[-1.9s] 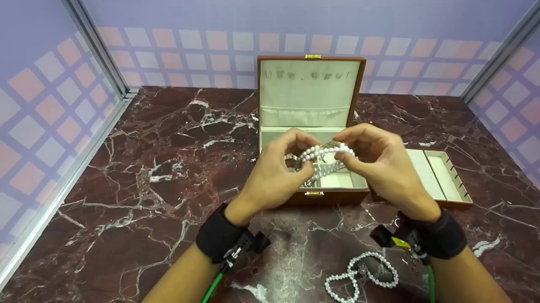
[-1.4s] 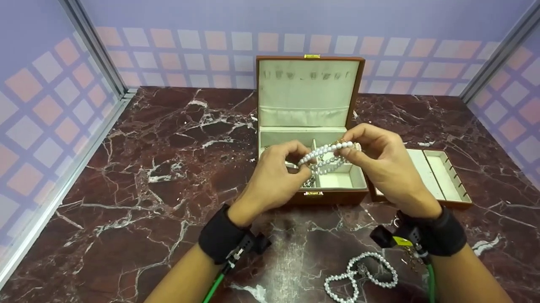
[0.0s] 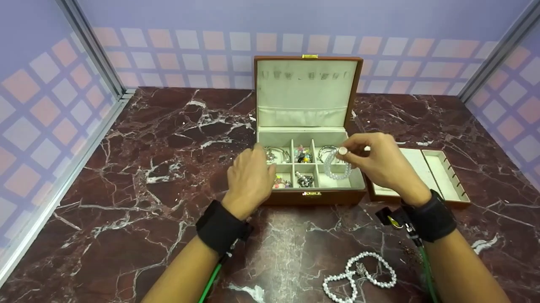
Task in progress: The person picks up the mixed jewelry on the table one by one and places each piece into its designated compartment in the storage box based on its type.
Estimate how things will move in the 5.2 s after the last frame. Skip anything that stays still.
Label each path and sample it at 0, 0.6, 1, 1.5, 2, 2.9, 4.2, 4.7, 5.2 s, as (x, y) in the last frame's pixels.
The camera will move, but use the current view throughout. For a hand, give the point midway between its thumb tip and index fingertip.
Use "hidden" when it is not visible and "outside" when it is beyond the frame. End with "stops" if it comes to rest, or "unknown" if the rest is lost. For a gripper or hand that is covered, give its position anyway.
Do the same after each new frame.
multi-strand white pearl bracelet: (337, 165) (334, 173) (336, 174) (333, 176) stops
white pearl necklace with pendant: (359, 276) (359, 276) (359, 276) (359, 276) (359, 276) (359, 276) (349, 271) (340, 258) (331, 235)
left hand: (268, 159) (258, 157) (259, 156) (261, 158) (267, 160) (305, 196) (253, 159) stops
right hand: (337, 152) (333, 162) (333, 163) (336, 168) (337, 167) (345, 204) (344, 251) (337, 246) (332, 232)

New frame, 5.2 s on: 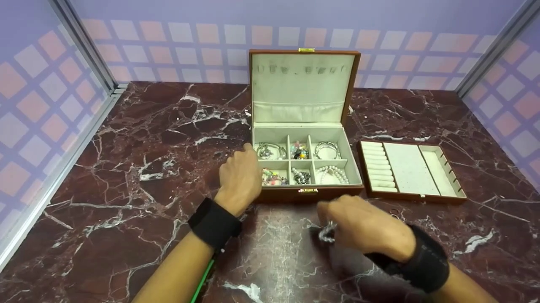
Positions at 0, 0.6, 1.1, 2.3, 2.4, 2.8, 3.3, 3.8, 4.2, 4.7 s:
white pearl necklace with pendant: (327, 232) (323, 207) (328, 201) (329, 181) (330, 182) (330, 175) (340, 169) (346, 156) (348, 144) (344, 143)
right hand: (328, 229) (323, 198) (315, 189) (323, 167) (320, 169) (324, 162) (330, 158) (341, 144) (344, 134) (342, 134)

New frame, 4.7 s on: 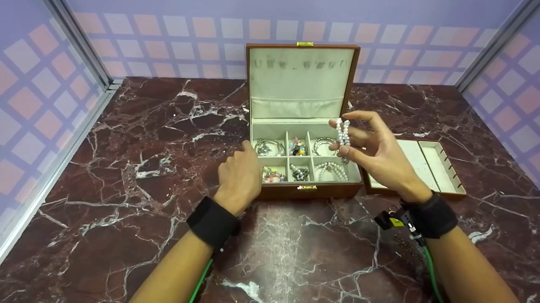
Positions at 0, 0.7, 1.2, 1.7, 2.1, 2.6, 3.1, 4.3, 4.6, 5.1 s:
white pearl necklace with pendant: (343, 140) (336, 156) (329, 165) (321, 168) (325, 169) (331, 170) stops
right hand: (341, 130) (331, 138) (323, 147) (310, 160) (309, 164) (343, 158) (386, 154) (389, 202) (410, 239) (412, 258)

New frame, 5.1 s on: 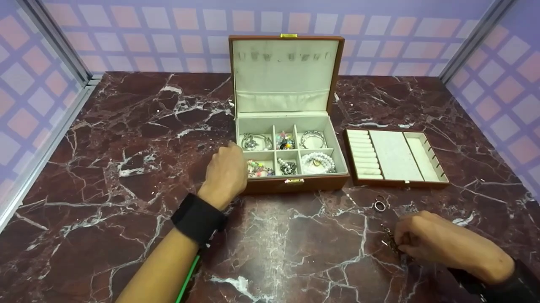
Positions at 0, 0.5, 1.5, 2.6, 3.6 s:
thin metal chain necklace: (393, 242) (393, 242) (399, 238) (364, 197) (339, 164)
left hand: (232, 152) (232, 154) (233, 153) (238, 91) (246, 44)
right hand: (397, 246) (402, 247) (397, 217) (382, 170) (349, 125)

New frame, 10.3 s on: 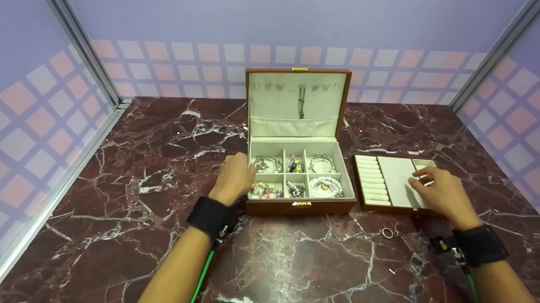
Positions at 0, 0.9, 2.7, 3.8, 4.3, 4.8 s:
brown jewelry box with hinged lid: (298, 144) (287, 145) (245, 146) (212, 147) (210, 147) (206, 146)
left hand: (248, 166) (238, 169) (195, 164) (165, 169) unknown

